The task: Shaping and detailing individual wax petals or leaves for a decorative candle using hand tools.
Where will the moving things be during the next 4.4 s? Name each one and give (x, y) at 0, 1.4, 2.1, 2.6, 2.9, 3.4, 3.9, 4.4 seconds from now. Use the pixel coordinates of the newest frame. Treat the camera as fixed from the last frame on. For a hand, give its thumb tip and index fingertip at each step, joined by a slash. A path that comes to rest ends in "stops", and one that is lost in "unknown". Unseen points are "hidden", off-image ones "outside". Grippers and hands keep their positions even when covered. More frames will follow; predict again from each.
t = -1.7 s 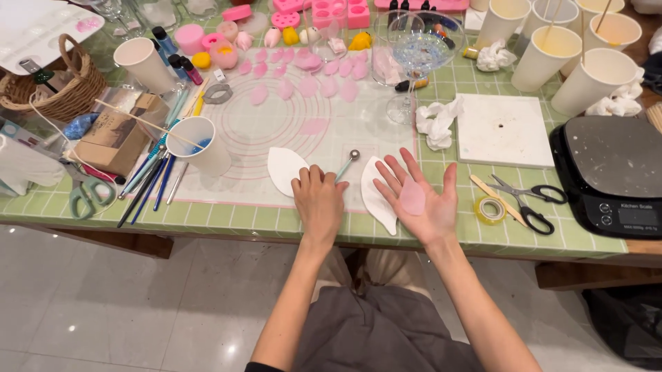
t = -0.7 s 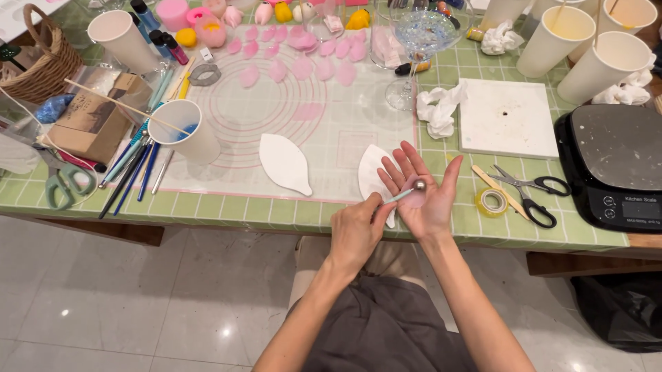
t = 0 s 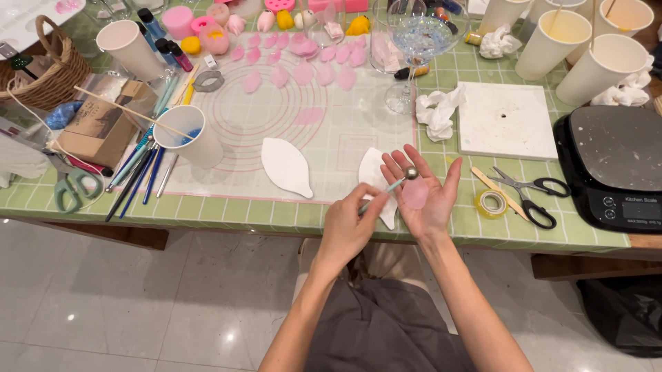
left hand: (380, 191)/(376, 209) (378, 198)/(365, 199) (375, 200)/(363, 203) (388, 209)/(373, 201) (385, 197)/(368, 202) (383, 194)/(367, 195) (388, 198)/(380, 201) (389, 190)/(375, 205)
right hand: (465, 160)/(403, 147) (443, 153)/(400, 148) (445, 153)/(404, 148) (448, 152)/(402, 147) (446, 155)/(401, 150) (445, 156)/(401, 149) (453, 156)/(401, 148) (450, 158)/(406, 148)

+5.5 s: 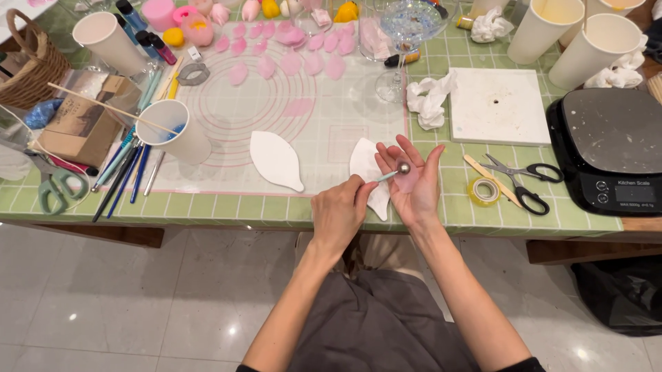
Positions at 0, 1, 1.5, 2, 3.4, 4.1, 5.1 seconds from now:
metal ball tool with teal handle: (376, 181) (391, 194) (367, 164) (329, 166) stops
pink wax petal: (408, 178) (408, 181) (409, 177) (402, 181) (391, 220) (389, 217) (389, 211)
left hand: (374, 183)/(361, 190) (388, 200)/(379, 205) (369, 174)/(368, 184) (384, 170)/(377, 165) (373, 204)/(380, 198) (370, 197)/(374, 195) (367, 190)/(375, 184)
right hand: (445, 147)/(397, 139) (466, 148)/(395, 133) (455, 145)/(401, 130) (433, 145)/(396, 127) (390, 209)/(374, 223) (390, 201)/(370, 213) (389, 195)/(369, 204)

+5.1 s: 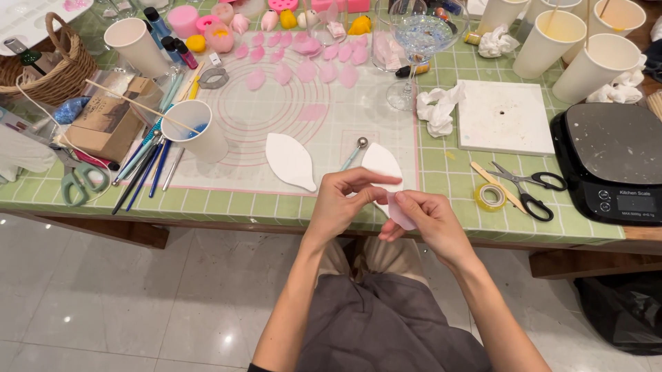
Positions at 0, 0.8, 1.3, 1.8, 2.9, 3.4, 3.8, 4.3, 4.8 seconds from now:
pink wax petal: (400, 211) (388, 200) (363, 176) (275, 99) (266, 92) stops
pink wax petal: (312, 113) (312, 113) (312, 113) (312, 113) (312, 113) (313, 113) (314, 113) (315, 114) (377, 143)
left hand: (381, 189)/(389, 183) (385, 189)/(381, 182) (358, 171)/(356, 174) (273, 101)/(272, 108) (255, 102)/(252, 94) (306, 112)/(319, 103) (310, 109)/(319, 104) (315, 112)/(315, 107) (379, 143)/(374, 138)
right hand: (401, 196)/(380, 204) (396, 189)/(390, 180) (376, 181)/(370, 169) (393, 151)/(386, 145) (396, 152)/(388, 150) (396, 150)/(389, 149) (396, 150)/(388, 149) (396, 149)/(387, 149) (427, 137)/(405, 146)

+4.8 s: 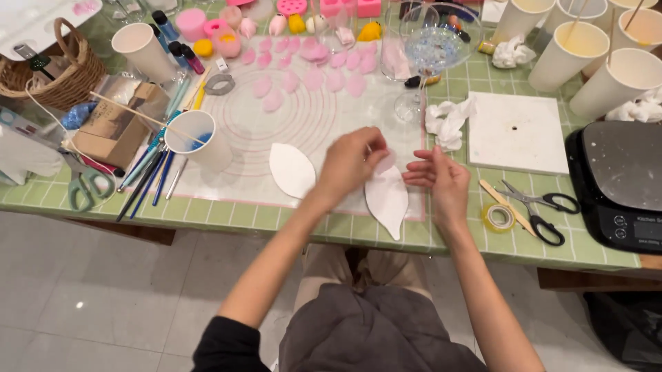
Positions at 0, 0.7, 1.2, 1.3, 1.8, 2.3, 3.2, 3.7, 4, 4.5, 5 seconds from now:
pink wax petal: (384, 163) (391, 211) (390, 212) (389, 212) (392, 212) hidden hidden hidden hidden hidden hidden
white leaf veiner, top half: (293, 170) (293, 170) (297, 169) (298, 169) (299, 171) (395, 191) (390, 194) (390, 190) (389, 193) (386, 188) (387, 184)
left hand: (386, 157)/(381, 152) (385, 228)/(390, 222) (308, 169)/(286, 149) (302, 172)/(278, 149) (286, 165)/(274, 137) (384, 177)/(373, 160) (379, 177)/(370, 164) (403, 240)/(405, 228) (395, 242)/(398, 233) (396, 237)/(395, 214) (385, 213)/(393, 210)
right hand: (437, 152)/(414, 160) (409, 225)/(401, 206) (403, 229)/(400, 205) (402, 230)/(399, 205) (403, 230)/(399, 207) (424, 186)/(418, 174) (406, 186)/(411, 180) (415, 216)/(409, 203) (422, 229)/(408, 214) (408, 225)/(400, 210) (411, 221)/(406, 202)

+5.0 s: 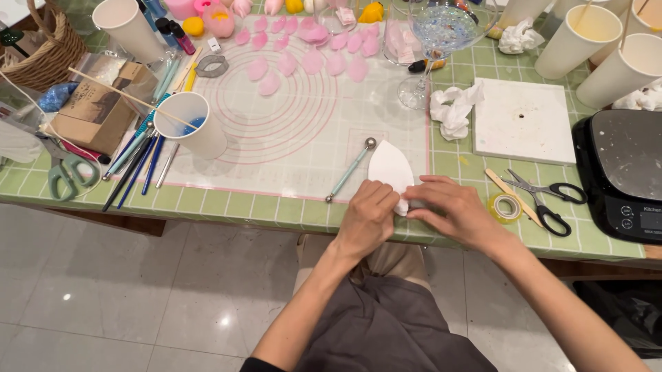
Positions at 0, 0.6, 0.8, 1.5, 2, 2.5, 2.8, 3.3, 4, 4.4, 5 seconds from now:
left hand: (387, 203)/(395, 201) (400, 215)/(392, 191) (389, 202)/(395, 192) (404, 212)/(398, 187) (399, 209)/(397, 189) (378, 193)/(383, 191) (381, 196)/(384, 190) (373, 193)/(381, 187) (380, 192)/(387, 183) (382, 191)/(391, 178) (391, 198)/(397, 177)
right hand: (413, 212)/(409, 193) (413, 203)/(407, 190) (413, 198)/(405, 189) (412, 198)/(409, 189) (413, 199)/(407, 187) (415, 199)/(406, 183) (413, 201)/(406, 184) (417, 198)/(406, 182) (417, 196)/(405, 178) (418, 195)/(403, 177) (411, 196)/(398, 176)

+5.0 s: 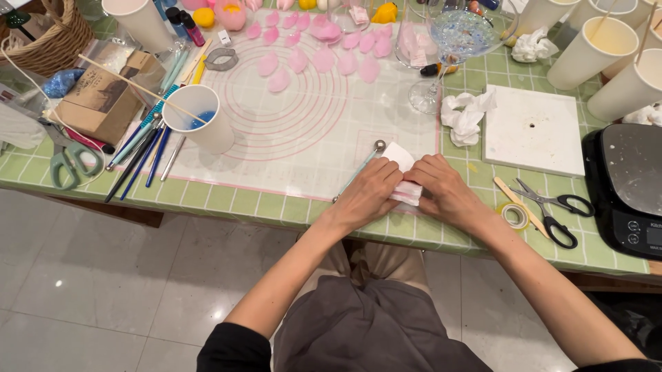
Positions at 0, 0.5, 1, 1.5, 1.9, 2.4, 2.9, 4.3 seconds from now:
white leaf veiner, top half: (401, 165) (401, 165) (401, 174) (404, 174) (401, 171) (403, 173) (404, 175) (316, 179)
left hand: (395, 199)/(402, 178) (392, 198)/(403, 177) (379, 190)/(388, 188) (394, 202)/(394, 197) (410, 212)/(408, 189) (404, 199)/(396, 196) (416, 212)/(400, 198) (386, 219)/(379, 200)
right hand: (415, 198)/(404, 177) (422, 194)/(404, 177) (420, 203)/(412, 182) (428, 199)/(415, 192) (427, 200)/(414, 192) (425, 207)/(427, 205) (427, 200)/(408, 207) (410, 218)/(404, 210)

